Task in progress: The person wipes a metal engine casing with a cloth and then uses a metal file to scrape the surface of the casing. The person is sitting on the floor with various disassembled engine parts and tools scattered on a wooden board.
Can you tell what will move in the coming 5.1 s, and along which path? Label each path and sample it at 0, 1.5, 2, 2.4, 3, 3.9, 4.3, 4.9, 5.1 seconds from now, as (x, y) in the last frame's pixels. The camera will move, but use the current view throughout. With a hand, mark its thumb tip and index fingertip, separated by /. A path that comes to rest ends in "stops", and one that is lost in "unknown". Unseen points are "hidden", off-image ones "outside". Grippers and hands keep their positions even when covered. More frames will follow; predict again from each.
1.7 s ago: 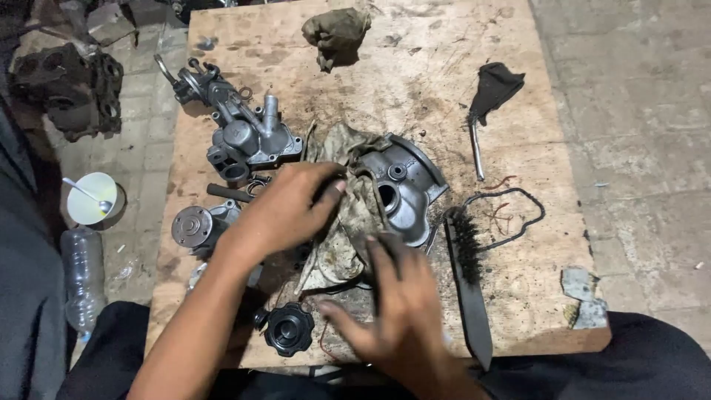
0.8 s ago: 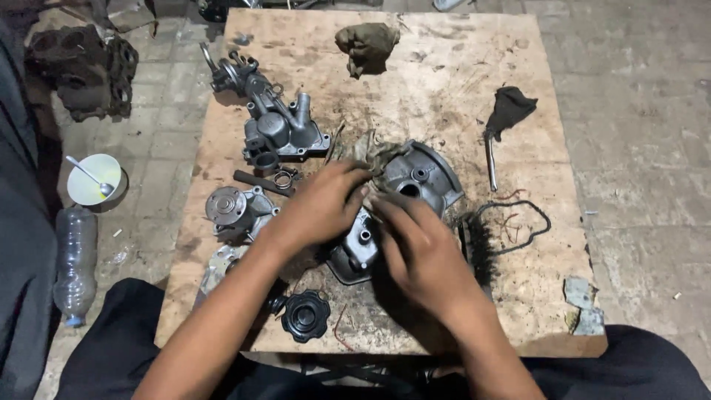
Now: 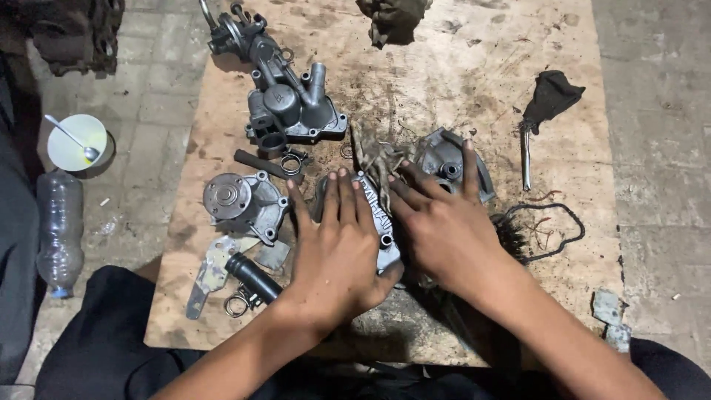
grey Daihatsu engine casing: (398, 209) (389, 205) (396, 205) (402, 210) (401, 208) (406, 207) (409, 209) (410, 214) (414, 217)
stained beige cloth: (383, 172) (395, 166) (399, 169) (425, 196) (414, 191) (399, 164) (389, 158) (403, 161) (411, 176)
left hand: (395, 264)/(354, 188) (402, 262)/(354, 188) (409, 264)/(362, 185) (414, 263)/(363, 181) (414, 260)/(367, 189) (417, 260)/(365, 183) (412, 258)/(368, 191) (413, 268)/(370, 194) (418, 266)/(378, 195)
right hand: (418, 225)/(392, 187) (390, 191)/(399, 192) (411, 203)/(404, 195) (400, 173)/(399, 181) (413, 163)/(418, 173) (397, 166)/(406, 155) (389, 172)/(366, 164) (415, 216)/(394, 190) (401, 197)/(376, 170)

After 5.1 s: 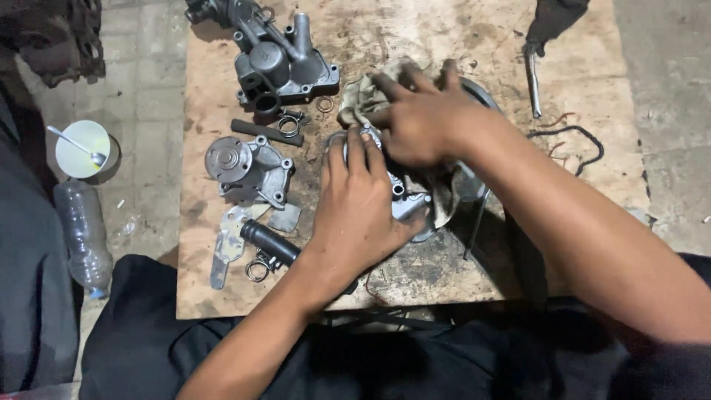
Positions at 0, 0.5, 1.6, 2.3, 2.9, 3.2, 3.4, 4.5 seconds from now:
grey Daihatsu engine casing: (409, 161) (407, 158) (415, 159) (413, 157) (407, 150) (409, 149) (407, 143) (413, 145)
stained beige cloth: (400, 120) (399, 113) (584, 126) (425, 149) (457, 156) (442, 144) (443, 137) (454, 142)
left hand: (420, 209)/(371, 146) (420, 205)/(367, 142) (417, 211)/(363, 141) (410, 226)/(362, 141) (416, 204)/(360, 139) (412, 203)/(360, 137) stops
right hand: (393, 142)/(366, 122) (413, 146)/(379, 125) (627, 113)/(635, 66) (398, 160)/(397, 139) (450, 226)/(433, 189) (431, 195)/(397, 137) (444, 189)/(404, 142) (436, 167)/(398, 115)

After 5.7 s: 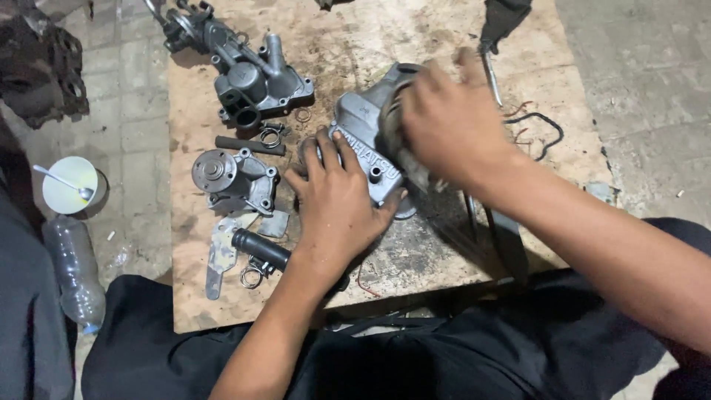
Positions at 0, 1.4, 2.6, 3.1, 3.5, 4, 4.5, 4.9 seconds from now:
grey Daihatsu engine casing: (387, 142) (383, 141) (383, 134) stops
stained beige cloth: (417, 133) (521, 93) (439, 171) (439, 181) (439, 179) (450, 169) (433, 180) (443, 189)
left hand: (401, 187)/(335, 139) (401, 183)/(334, 137) (396, 186)/(337, 126) (394, 184)/(333, 127) (401, 180)/(332, 124) (387, 202)/(340, 131) (386, 203)/(338, 133) (386, 192)/(337, 131)
right hand: (417, 120)/(423, 94) outside (436, 152)/(436, 88) (423, 183)/(420, 139) (417, 220)/(410, 173) (469, 170)/(459, 133) (423, 194)/(424, 160) (428, 212)/(434, 182)

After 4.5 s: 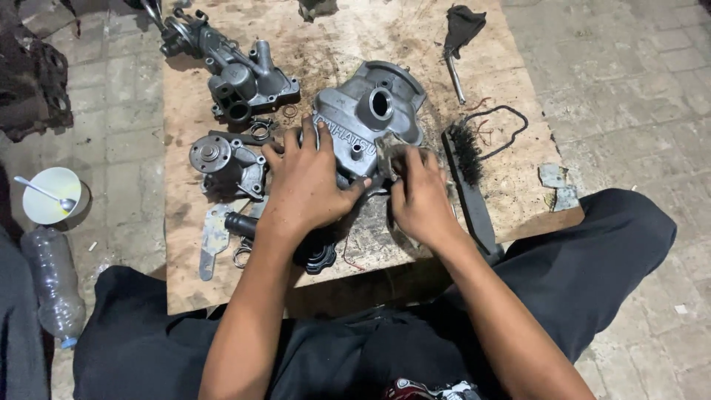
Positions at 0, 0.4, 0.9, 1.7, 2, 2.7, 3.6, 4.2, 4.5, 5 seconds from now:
grey Daihatsu engine casing: (361, 128) (359, 128) (359, 125) (361, 125) (359, 121) (352, 117) (354, 122) (357, 125) (362, 129) (357, 139)
stained beige cloth: (405, 172) (415, 179) (417, 170) (433, 194) (443, 180) (430, 148) (430, 145) (442, 150) (450, 50) (402, 89)
flat metal file blade: (448, 246) (448, 246) (448, 246) (448, 246) (448, 246) (448, 246) (448, 246) (448, 246) (448, 246) (433, 249)
left hand: (364, 188)/(320, 129) (364, 181)/(319, 129) (364, 176)/(320, 127) (364, 179)/(320, 128) (364, 175)/(318, 126) (370, 169)/(318, 120) (371, 178)/(318, 129) (371, 179)/(319, 132) (364, 184)/(319, 135) (379, 190)/(321, 156)
right hand: (398, 186)/(396, 156) (403, 201)/(406, 174) (402, 188)/(402, 156) (392, 209)/(394, 169) (405, 168)/(407, 135) (418, 126)/(421, 100) (451, 130)/(437, 108) (450, 130)/(441, 118) outside (438, 259)/(441, 238)

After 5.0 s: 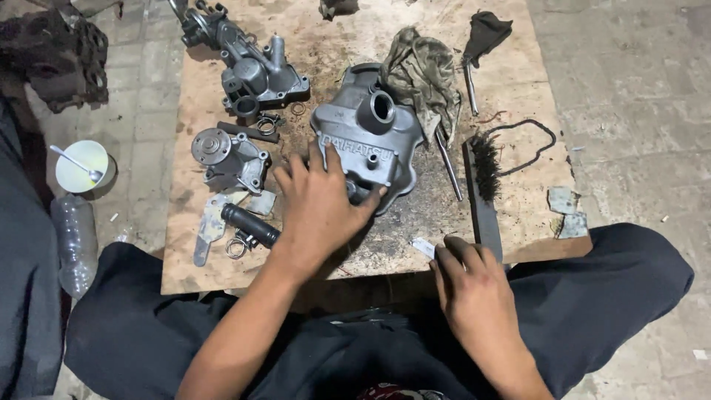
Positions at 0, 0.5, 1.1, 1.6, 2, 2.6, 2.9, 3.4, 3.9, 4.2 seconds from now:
flat metal file blade: (435, 253) (438, 252) (394, 220) (385, 221) (390, 225) (375, 224) (376, 226) (371, 226) (382, 227) (377, 225)
left hand: (382, 190)/(327, 149) (329, 193)/(330, 168) (337, 209)/(332, 166) (331, 200)/(323, 161) stops
right hand: (434, 267)/(439, 247) (445, 266)/(446, 246) (403, 220)/(410, 229) (397, 222)/(397, 222) (400, 221)/(399, 220) (385, 219)/(380, 220) (389, 219)/(385, 216) (382, 221)/(381, 227) (394, 219)/(395, 226) (386, 218)/(383, 227)

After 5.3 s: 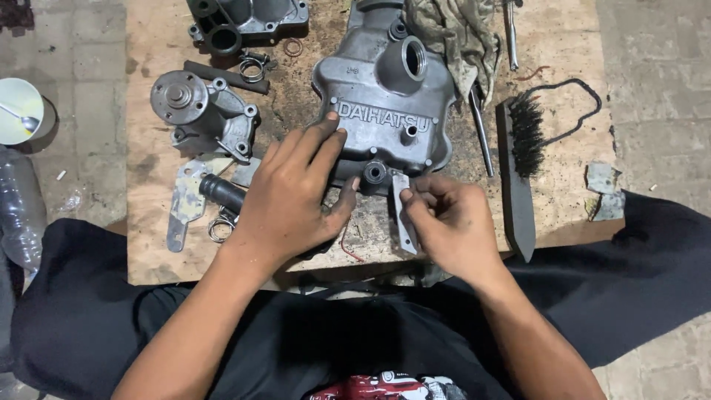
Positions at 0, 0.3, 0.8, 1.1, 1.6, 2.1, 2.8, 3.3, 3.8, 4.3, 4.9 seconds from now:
flat metal file blade: (403, 213) (406, 214) (400, 219) (397, 216) (394, 211) (383, 220) (389, 220) (398, 215) (393, 222) (434, 211) (433, 206)
right hand: (406, 198)/(400, 208) (408, 201)/(403, 204) (404, 213)/(400, 206) (401, 208)/(398, 207) (391, 212)/(392, 203) (389, 211)/(393, 213) (392, 216)/(393, 214) (396, 211)/(396, 207) (393, 236)/(388, 224) (441, 207)/(434, 189) (438, 203)/(431, 182)

